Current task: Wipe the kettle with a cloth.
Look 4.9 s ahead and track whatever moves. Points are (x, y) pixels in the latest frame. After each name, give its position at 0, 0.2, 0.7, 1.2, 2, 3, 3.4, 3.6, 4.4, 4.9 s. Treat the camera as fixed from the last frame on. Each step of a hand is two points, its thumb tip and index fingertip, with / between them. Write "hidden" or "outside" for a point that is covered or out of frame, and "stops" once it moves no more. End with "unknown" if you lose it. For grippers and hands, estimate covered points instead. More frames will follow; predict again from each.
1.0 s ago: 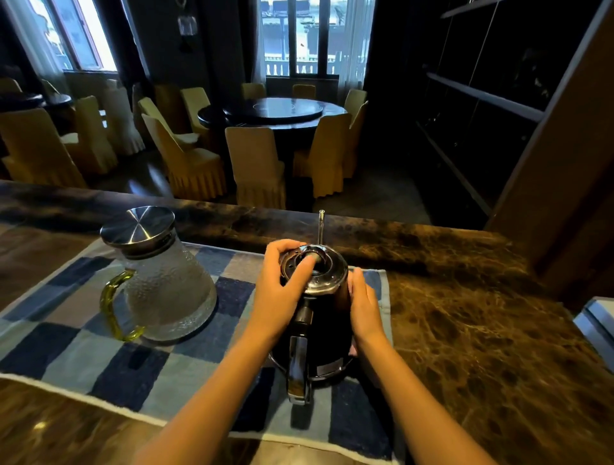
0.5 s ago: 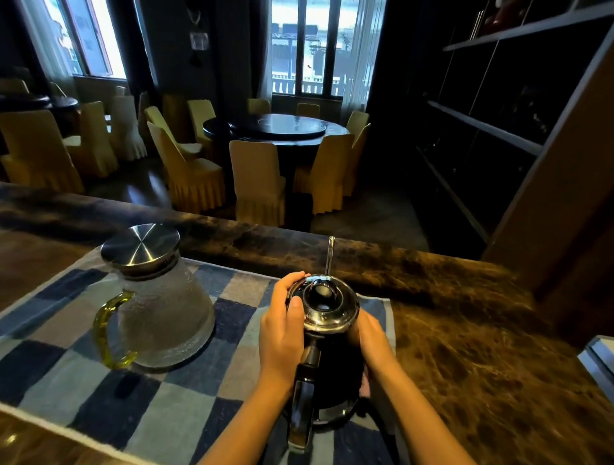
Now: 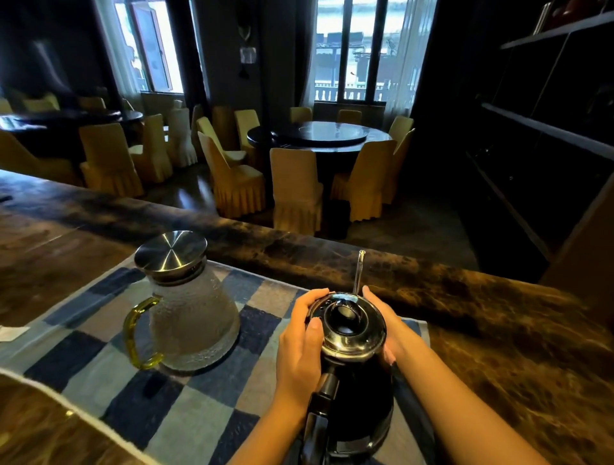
pink and green cloth: (388, 356) (380, 336) (363, 290) (391, 406) hidden (276, 399) (255, 444) (185, 417) (345, 430) (339, 399)
left hand: (321, 314)/(332, 292) (320, 313)/(329, 293) (318, 313)/(328, 290) (316, 314)/(330, 290) (317, 310)/(327, 289) (297, 397)/(297, 356) (252, 421)/(270, 382) (214, 396)/(209, 380) (324, 398)/(342, 403) (329, 364)/(344, 386)
right hand: (364, 289)/(341, 308) (363, 269)/(331, 289) (379, 236)/(341, 252) (372, 319)/(364, 326) (387, 307)/(357, 304) (283, 307)/(226, 310) (239, 317)/(215, 324) (294, 271)/(296, 284) (299, 265)/(305, 296) (300, 271)/(307, 303)

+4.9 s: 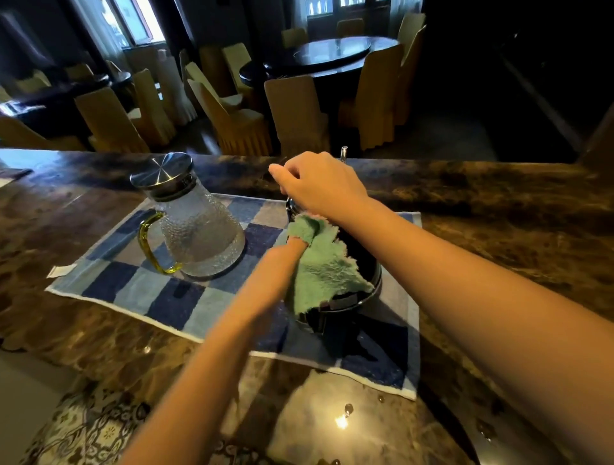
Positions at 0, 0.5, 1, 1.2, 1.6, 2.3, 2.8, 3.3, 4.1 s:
pink and green cloth: (321, 264) (318, 312) (308, 307) (312, 330) (311, 339) (204, 176) (264, 176) (452, 151) (521, 350)
left hand: (310, 238)/(325, 253) (314, 315)/(318, 294) (297, 317)/(300, 326) (324, 316)/(326, 305) (308, 295)/(326, 320) (146, 139)/(201, 146) (242, 141)/(259, 150) (398, 103)/(417, 96) (474, 318)/(459, 300)
right hand: (272, 161)/(285, 192) (283, 166)/(284, 190) (280, 156)/(285, 190) (277, 154)/(284, 190) (279, 154)/(286, 191) (275, 145)/(282, 180) (310, 147)/(295, 151) (542, 103)/(520, 99) (566, 327)/(568, 311)

